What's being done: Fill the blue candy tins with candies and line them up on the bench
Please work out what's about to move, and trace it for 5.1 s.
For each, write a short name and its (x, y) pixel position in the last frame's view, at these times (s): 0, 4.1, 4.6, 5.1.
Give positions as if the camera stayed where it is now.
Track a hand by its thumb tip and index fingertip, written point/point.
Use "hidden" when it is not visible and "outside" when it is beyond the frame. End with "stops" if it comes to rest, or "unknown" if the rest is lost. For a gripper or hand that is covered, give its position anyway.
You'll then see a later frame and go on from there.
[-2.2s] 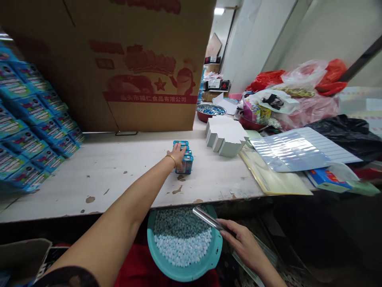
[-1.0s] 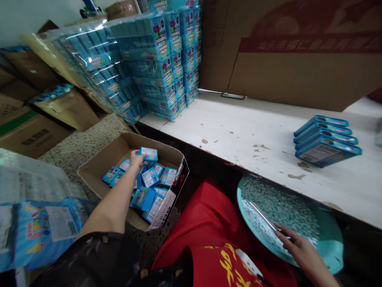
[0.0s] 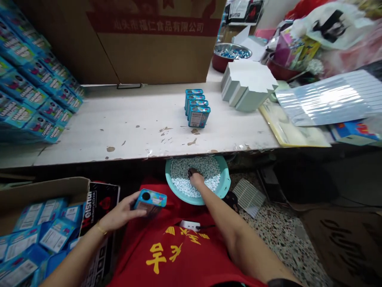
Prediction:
blue candy tin: (150, 203) hidden hidden (175, 173)

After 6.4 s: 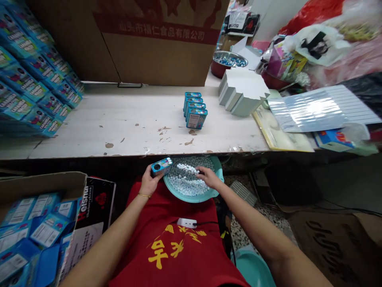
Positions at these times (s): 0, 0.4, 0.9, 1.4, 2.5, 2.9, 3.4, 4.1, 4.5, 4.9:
metal scoop: (188, 168) (191, 167) (192, 166) (215, 169) (190, 144) (193, 166) (193, 173) (198, 174) stops
blue candy tin: (161, 167) (175, 169) (176, 170) (180, 162) (196, 126) stops
blue candy tin: hidden hidden hidden hidden hidden (63, 217) (55, 219) (137, 226) (141, 230) (138, 219)
left hand: (164, 173)/(159, 166) (177, 174)/(176, 165) (173, 176)/(176, 167) (168, 166)/(177, 156) (49, 214)/(34, 210) (64, 226)/(53, 216) (63, 244)/(65, 220) (139, 222)/(135, 208) (133, 249)/(143, 223) (136, 226)/(136, 211)
right hand: (197, 176)/(194, 171) (203, 171)/(198, 167) (203, 168)/(201, 166) (225, 173)/(220, 170) (198, 148)/(198, 142) (202, 174)/(197, 163) (201, 181)/(200, 174) (204, 179)/(202, 174) (209, 179)/(206, 174) (205, 175)/(203, 174)

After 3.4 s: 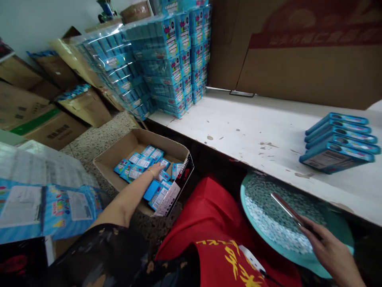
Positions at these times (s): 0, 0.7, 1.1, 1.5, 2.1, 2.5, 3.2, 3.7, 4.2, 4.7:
metal scoop: (289, 210) (297, 217) (301, 221) (297, 218) (277, 204) (311, 212) (304, 212) (311, 214) (275, 206) (309, 207)
blue candy tin: (163, 165) (215, 211) (218, 217) (217, 207) (231, 213) (271, 198) (273, 204) (280, 205) (257, 181) (267, 188)
left hand: (161, 181)/(165, 169) (219, 209)/(216, 195) (212, 226)/(220, 213) (215, 211)/(216, 198) (227, 214)/(224, 199) (272, 207)/(274, 192) (280, 213)/(275, 200) (282, 213)/(280, 201) (263, 190)/(254, 177) (270, 195)/(266, 183)
right hand: (301, 230)/(300, 219) (310, 232)/(304, 222) (317, 237)/(311, 227) (308, 228)/(300, 222) (284, 214)/(280, 205) (338, 235)/(322, 219) (326, 222)/(314, 219) (337, 225)/(323, 217) (280, 215)/(275, 207) (330, 226)/(316, 214)

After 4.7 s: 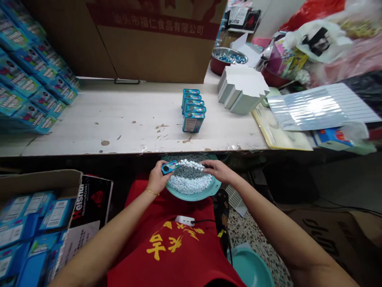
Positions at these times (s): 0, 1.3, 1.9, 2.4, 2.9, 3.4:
metal scoop: (192, 165) (186, 171) (190, 169) (193, 167) (185, 172) (191, 164)
blue candy tin: (169, 167) (157, 167) (177, 170) (176, 168) (159, 168) (174, 167)
left hand: (172, 172)/(167, 164) (161, 170)/(154, 163) (179, 174)/(178, 165) (178, 173)/(176, 164) (162, 171)/(156, 163) (175, 173)/(172, 164)
right hand: (202, 171)/(197, 167) (184, 176)/(182, 172) (200, 171)/(195, 168) (206, 169)/(203, 166) (183, 177)/(181, 172) (203, 170)/(199, 166)

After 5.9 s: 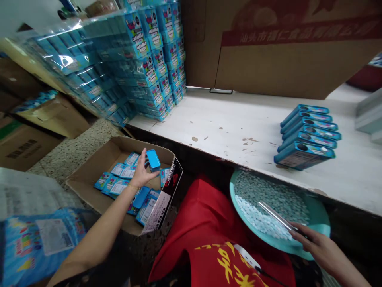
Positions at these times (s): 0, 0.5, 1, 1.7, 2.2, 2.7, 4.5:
metal scoop: (276, 218) (275, 209) (272, 205) (295, 199) (298, 200) (259, 198) (263, 193)
blue candy tin: (153, 160) (206, 198) (210, 216) (262, 189) (272, 196) (249, 178) (245, 174)
left hand: (159, 171)/(145, 149) (201, 185)/(209, 195) (199, 222)/(212, 213) (260, 195)/(259, 184) (265, 200)/(273, 191) (246, 185)/(245, 174) (243, 182)/(241, 171)
right hand: (289, 229)/(284, 225) (291, 222)/(283, 215) (280, 213)/(274, 206) (315, 215)/(302, 204) (311, 209)/(308, 206) (261, 204)/(256, 197) (271, 204)/(265, 196)

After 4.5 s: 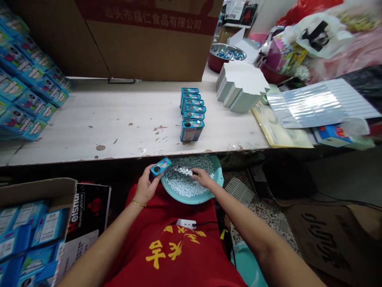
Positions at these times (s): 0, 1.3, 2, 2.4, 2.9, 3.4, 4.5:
metal scoop: (185, 171) (184, 176) (190, 170) (189, 167) (192, 176) (194, 175) (202, 174)
blue candy tin: (161, 167) (163, 170) (174, 171) (180, 171) (167, 172) (170, 173) (190, 139)
left hand: (160, 176)/(157, 165) (161, 178)/(159, 167) (174, 177)/(175, 166) (176, 179)/(179, 168) (164, 180)/(164, 169) (165, 180)/(167, 169) (186, 148)/(186, 137)
right hand: (192, 177)/(187, 172) (187, 179)/(185, 175) (202, 174)/(196, 169) (194, 172)/(194, 169) (199, 179)/(196, 176) (207, 181)/(202, 177) (212, 179)/(208, 176)

